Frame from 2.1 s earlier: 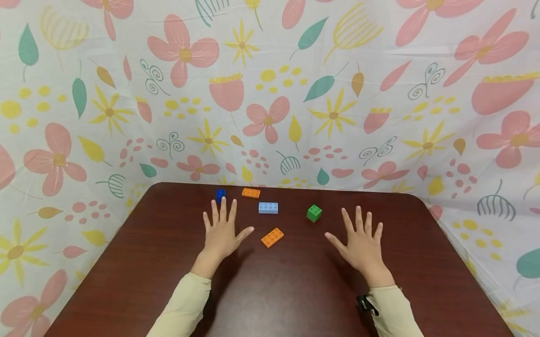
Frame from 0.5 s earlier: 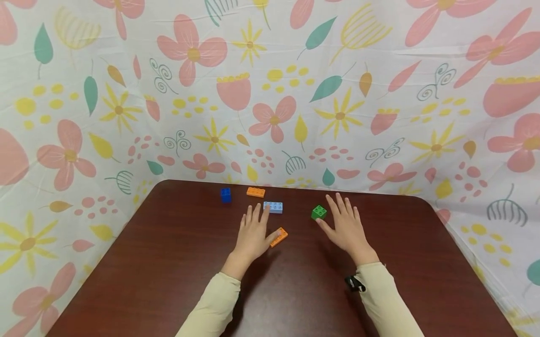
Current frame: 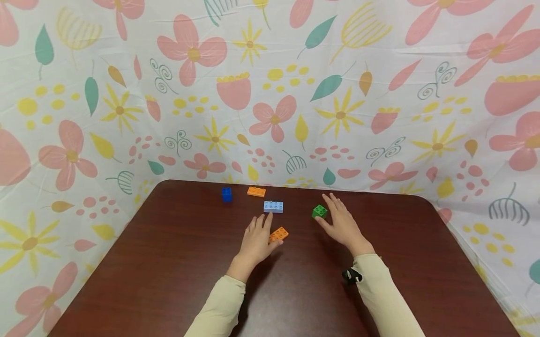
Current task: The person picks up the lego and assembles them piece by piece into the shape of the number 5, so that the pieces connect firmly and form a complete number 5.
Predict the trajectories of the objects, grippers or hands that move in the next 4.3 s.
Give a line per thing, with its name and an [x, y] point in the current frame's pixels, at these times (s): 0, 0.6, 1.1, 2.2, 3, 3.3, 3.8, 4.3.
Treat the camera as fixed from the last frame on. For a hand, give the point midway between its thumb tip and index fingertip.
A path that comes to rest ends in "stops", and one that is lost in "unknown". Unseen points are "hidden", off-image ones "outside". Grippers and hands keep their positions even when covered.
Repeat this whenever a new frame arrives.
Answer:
orange flat lego plate: [278, 235] [278, 235] [278, 235] [278, 236] [279, 239] [281, 242] [284, 247] [289, 253]
green square lego brick: [320, 212] [320, 212] [320, 212] [320, 212] [319, 214] [317, 215] [315, 221] [312, 231]
left hand: [286, 227] [285, 233] [283, 236] [282, 240] [283, 243] [285, 245] [287, 250] [291, 255]
right hand: [329, 207] [329, 210] [330, 210] [331, 212] [330, 213] [329, 214] [327, 221] [322, 231]

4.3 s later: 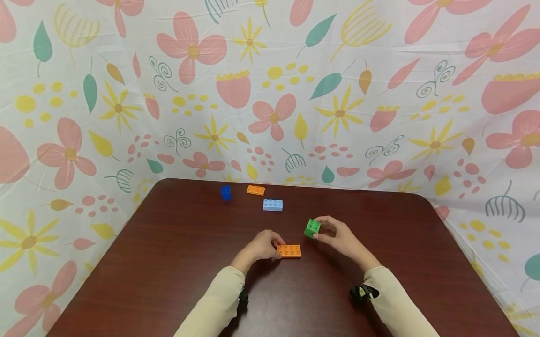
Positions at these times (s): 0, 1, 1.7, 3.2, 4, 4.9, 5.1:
green square lego brick: [312, 228] [303, 245] [300, 249] stops
right hand: [322, 229] [313, 245] [310, 249] stops

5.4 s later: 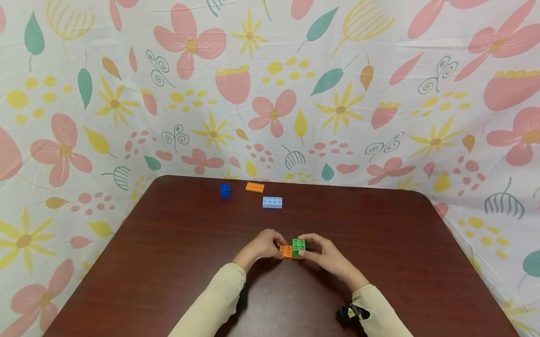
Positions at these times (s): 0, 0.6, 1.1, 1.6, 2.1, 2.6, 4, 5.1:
left hand: [293, 253] [294, 253] [294, 253] [292, 249] [289, 234] [284, 218] [275, 198] [279, 202]

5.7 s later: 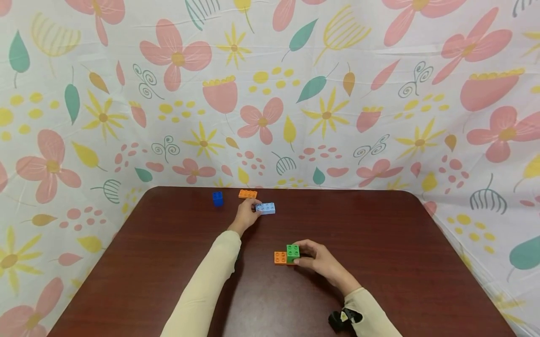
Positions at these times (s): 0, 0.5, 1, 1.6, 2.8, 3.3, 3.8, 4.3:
light blue long lego brick: [266, 208] [266, 208] [264, 208] [266, 209] [269, 216] [272, 223] [277, 232] [282, 240]
left hand: [270, 208] [270, 208] [270, 208] [271, 209] [274, 216] [278, 224] [283, 234] [287, 243]

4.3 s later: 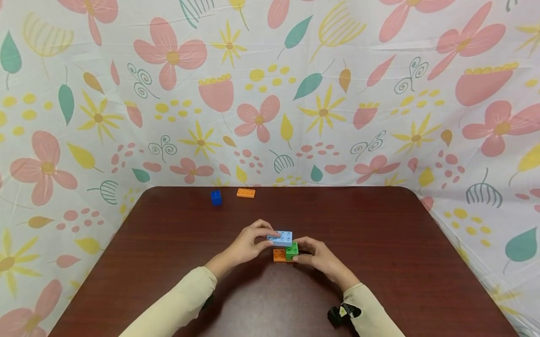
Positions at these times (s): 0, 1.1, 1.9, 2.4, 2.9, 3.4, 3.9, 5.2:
left hand: [285, 240] [290, 247] [291, 248] [291, 247] [290, 248] [290, 248] [290, 249] [273, 224]

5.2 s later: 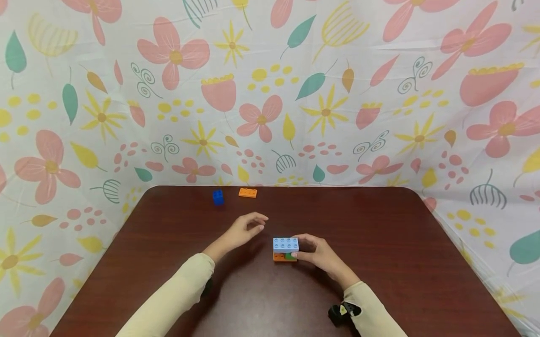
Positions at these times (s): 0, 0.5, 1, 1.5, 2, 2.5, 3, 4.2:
left hand: [275, 224] [251, 209] [237, 197] [225, 193] [225, 194] [227, 197] [228, 200] [238, 199]

